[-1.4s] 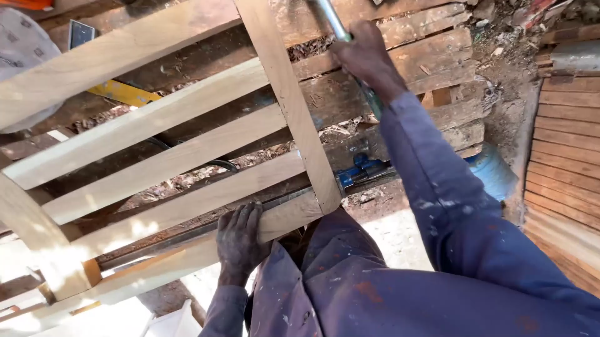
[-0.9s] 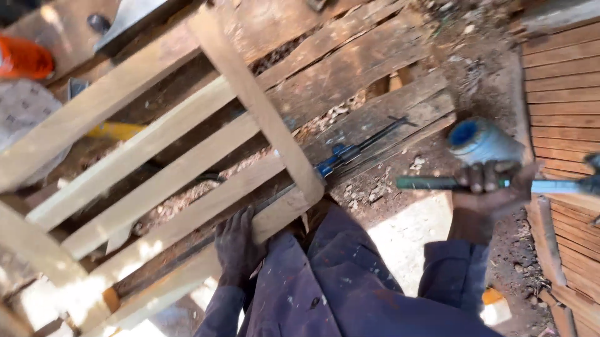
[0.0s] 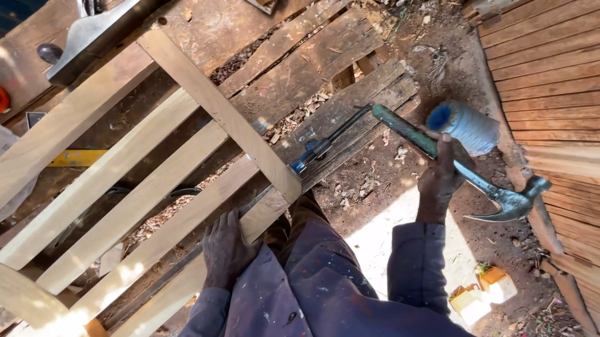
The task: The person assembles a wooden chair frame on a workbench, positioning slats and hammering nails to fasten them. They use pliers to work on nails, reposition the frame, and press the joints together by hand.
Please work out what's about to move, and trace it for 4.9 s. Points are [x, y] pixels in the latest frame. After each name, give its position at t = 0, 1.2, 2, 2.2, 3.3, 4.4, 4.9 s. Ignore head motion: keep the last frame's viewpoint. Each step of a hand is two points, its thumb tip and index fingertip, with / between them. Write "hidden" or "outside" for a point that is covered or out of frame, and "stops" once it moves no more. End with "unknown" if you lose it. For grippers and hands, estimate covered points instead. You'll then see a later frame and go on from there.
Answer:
claw hammer with green handle: [464, 170] hidden [311, 29] [330, 27] [434, 174] [421, 161] [472, 182]
left hand: [272, 235]/[238, 212] [264, 237]/[245, 209] [263, 235]/[244, 205] [272, 236]/[246, 205] [267, 233]/[237, 205] [285, 205]/[263, 193] [285, 209]/[263, 190]

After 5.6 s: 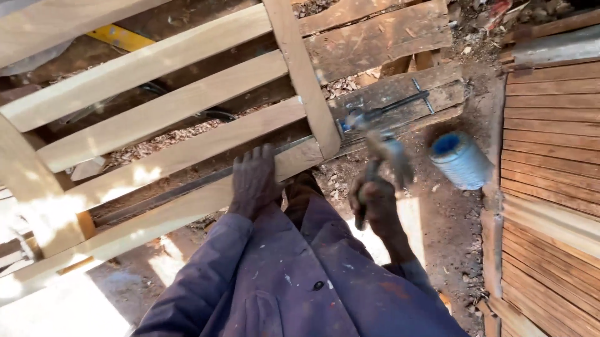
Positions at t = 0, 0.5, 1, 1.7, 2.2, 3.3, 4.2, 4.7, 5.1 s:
claw hammer with green handle: [375, 167] [320, 187] [333, 192] [364, 161] [347, 162] [314, 135] [273, 153] [287, 155] [287, 146]
translucent plastic bag: [33, 60] [33, 60] [33, 60] [33, 60] [33, 60] [33, 60] [33, 60] [33, 60] outside
left hand: [285, 183]/[270, 155] [272, 177]/[268, 159] [270, 166]/[269, 159] [273, 176]/[270, 157] [273, 175]/[271, 159] [295, 194]/[259, 156] outside outside outside
right hand: [366, 182]/[351, 191] [324, 203]/[331, 220] [327, 204]/[337, 221] [360, 181]/[361, 205] [352, 176]/[360, 195] [317, 153]/[337, 168] [273, 169]/[294, 177] [288, 171]/[307, 172] [289, 160]/[301, 160]

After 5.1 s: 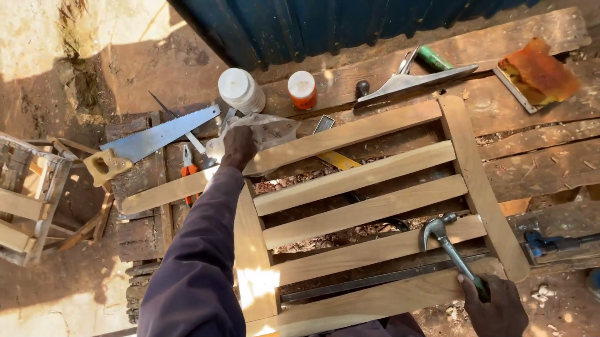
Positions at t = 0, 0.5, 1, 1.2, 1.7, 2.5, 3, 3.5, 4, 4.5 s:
translucent plastic bag: [261, 136] [257, 136] [253, 136] [258, 133] [265, 134] [262, 120] [254, 122] [251, 125] stops
left hand: [248, 143]/[250, 145] [239, 143]/[245, 141] [235, 137]/[240, 143] [249, 143]/[253, 146] [253, 142]/[255, 143] [257, 113]/[261, 105] [247, 136]/[245, 138] [255, 140]/[250, 146] [250, 138]/[247, 145] [251, 143]/[247, 149]
right hand: [462, 277]/[478, 280] [459, 281]/[474, 279] [458, 279]/[471, 279] [457, 283]/[471, 282] [460, 281]/[468, 280] [459, 283]/[475, 280] [458, 282]/[473, 279] [456, 295]/[463, 280] [460, 295]/[457, 276] [457, 280]/[474, 283]

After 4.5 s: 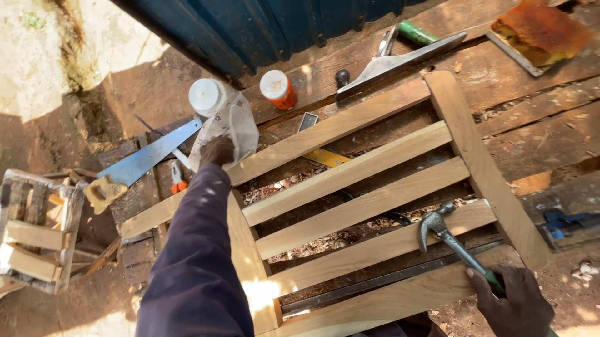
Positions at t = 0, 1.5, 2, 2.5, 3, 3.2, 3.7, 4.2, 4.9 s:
claw hammer with green handle: [464, 255] [465, 246] [469, 244] [472, 246] [474, 244] [472, 245] [470, 242] [510, 247] [540, 116]
bunch of small nails: hidden [212, 145] [211, 150] [208, 144] [213, 140] [214, 139] [208, 133] hidden hidden
left hand: [238, 149]/[234, 155] [210, 141]/[217, 136] [211, 137]/[217, 135] [202, 122]/[216, 136] [211, 134]/[219, 129] [212, 124]/[220, 128] [200, 111]/[209, 124] [182, 194]/[192, 227] [342, 325]/[349, 327]
right hand: [469, 272]/[489, 274] [473, 264]/[494, 271] [474, 274]/[496, 267] [481, 283]/[481, 265] [481, 283]/[484, 264] [479, 278]/[485, 264] [478, 261]/[500, 266] [521, 269]/[539, 276] [553, 122]/[561, 123]

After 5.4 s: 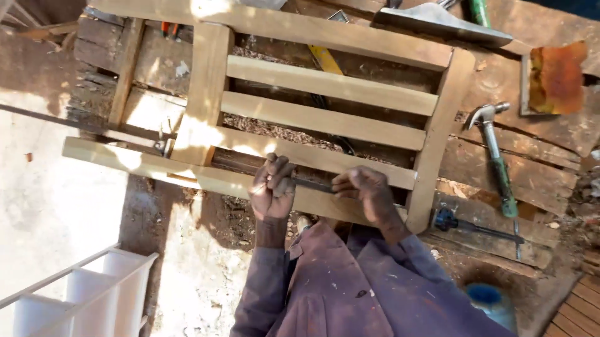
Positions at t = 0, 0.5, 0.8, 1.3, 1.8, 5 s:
bunch of small nails: [277, 180] [282, 182] [265, 177] hidden hidden hidden
left hand: [272, 167]/[271, 158] [277, 166]/[278, 160] [263, 163]/[264, 157] [187, 150]/[180, 153] [132, 157]/[143, 147] outside
right hand: [353, 172]/[342, 177] [299, 191]/[301, 184] [287, 177]/[291, 173] [195, 59]/[204, 66] outside unknown

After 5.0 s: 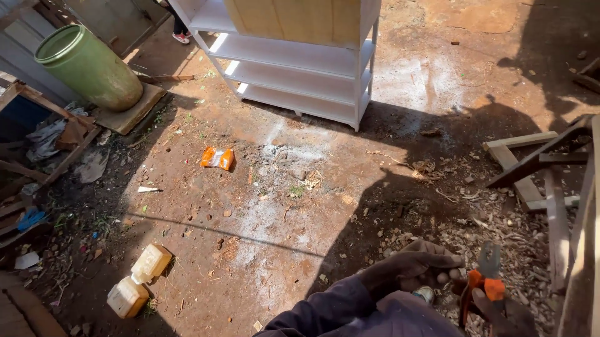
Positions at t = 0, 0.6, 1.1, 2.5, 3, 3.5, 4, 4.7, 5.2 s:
orange-handled pliers: hidden [494, 302] [490, 291] hidden [526, 280] [459, 271] [480, 275] [529, 278] [510, 292]
left hand: [455, 261]/[456, 273] [477, 279]/[471, 290] [468, 273]/[461, 282] [466, 261]/[461, 270] [454, 232]/[460, 239] [472, 244]/[497, 261] [465, 245]/[470, 253] [494, 285]/[475, 288] [490, 280]/[481, 289]

